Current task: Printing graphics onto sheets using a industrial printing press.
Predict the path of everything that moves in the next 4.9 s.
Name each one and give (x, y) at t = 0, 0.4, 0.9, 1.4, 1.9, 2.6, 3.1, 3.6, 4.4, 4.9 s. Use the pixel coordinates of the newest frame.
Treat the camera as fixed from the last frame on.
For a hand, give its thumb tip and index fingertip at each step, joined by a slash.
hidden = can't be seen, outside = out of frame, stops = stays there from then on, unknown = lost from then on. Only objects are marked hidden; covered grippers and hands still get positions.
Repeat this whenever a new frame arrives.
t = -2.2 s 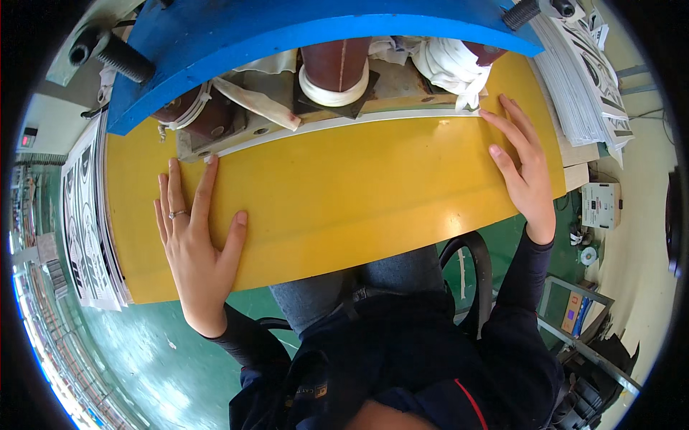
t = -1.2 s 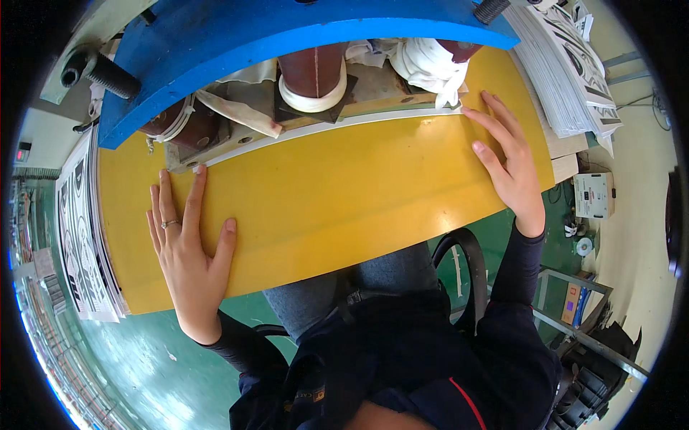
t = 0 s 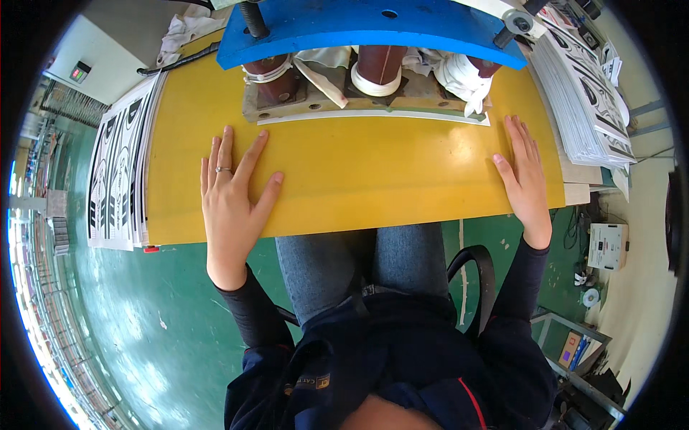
white Super Stroke printed sheet: (374, 114) (374, 114) (374, 114) (374, 114) (374, 114) (378, 109) (338, 179) (99, 166) (117, 162) (124, 152)
white Super Stroke printed sheet: (590, 97) (590, 97) (590, 97) (590, 97) (590, 97) (590, 97) (590, 97) (587, 89) (579, 104) (555, 116)
left hand: (273, 173)/(263, 133) (261, 168)/(254, 135) (275, 165)/(267, 133) (275, 164)/(268, 135) (279, 170)/(271, 137) (341, 314)/(354, 311) (265, 251)/(276, 247) (59, 251)/(54, 257) (138, 188)/(131, 174) (156, 209)/(158, 184)

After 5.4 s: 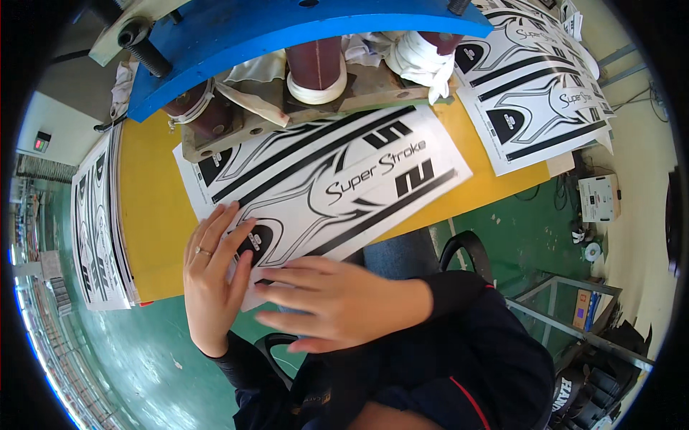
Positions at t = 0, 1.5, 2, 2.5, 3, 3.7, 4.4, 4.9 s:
white Super Stroke printed sheet: (318, 183) (346, 162) (346, 168) (345, 176) (338, 177) (337, 177) (344, 178) (344, 175)
white Super Stroke printed sheet: (530, 81) (574, 54) (557, 60) stops
left hand: (238, 252)/(247, 225) (223, 219)/(221, 190) (219, 216)/(216, 183) unknown
right hand: (289, 344)/(262, 311) (623, 111)/(616, 87) (473, 144)/(465, 117) (470, 150)/(459, 114) stops

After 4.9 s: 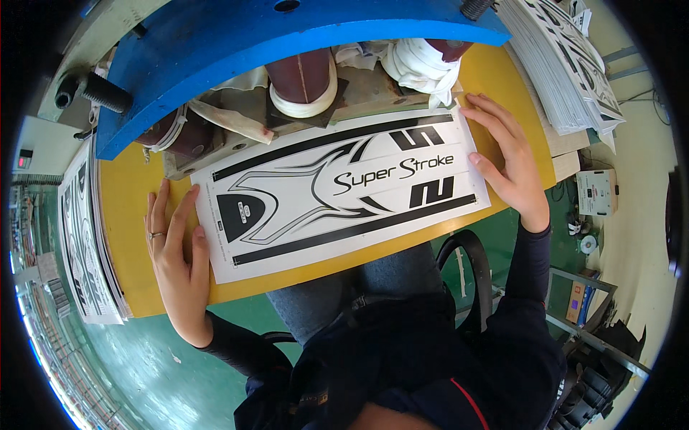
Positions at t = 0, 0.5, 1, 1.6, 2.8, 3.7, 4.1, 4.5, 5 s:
white Super Stroke printed sheet: (336, 177) (335, 179) (335, 180) (333, 175) (333, 175) (333, 175) (333, 175) (325, 159) (321, 134)
left hand: (189, 229)/(192, 191) (194, 228)/(193, 191) (191, 228)/(192, 190) (188, 228)/(186, 190) (193, 233)/(187, 205) (194, 232)/(185, 201) (186, 242)/(182, 213) (209, 261)/(211, 233) (212, 229)/(202, 183)
right hand: (473, 154)/(466, 112) (473, 153)/(466, 112) (474, 152)/(466, 113) (474, 145)/(478, 98) (518, 140)/(527, 109) (521, 145)/(518, 111) (515, 148)/(504, 124) (484, 180)/(467, 159) (481, 145)/(468, 113)

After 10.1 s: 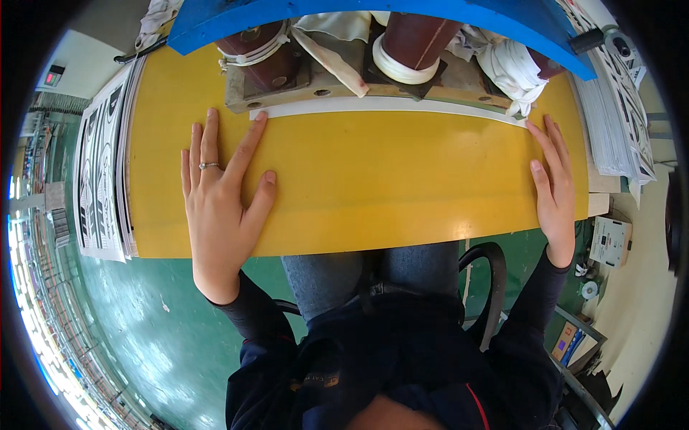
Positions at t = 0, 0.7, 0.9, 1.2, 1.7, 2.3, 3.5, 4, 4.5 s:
white Super Stroke printed sheet: (390, 104) (396, 104) (402, 104) (402, 103) (400, 103) (400, 103) (400, 103) (399, 91) (340, 165)

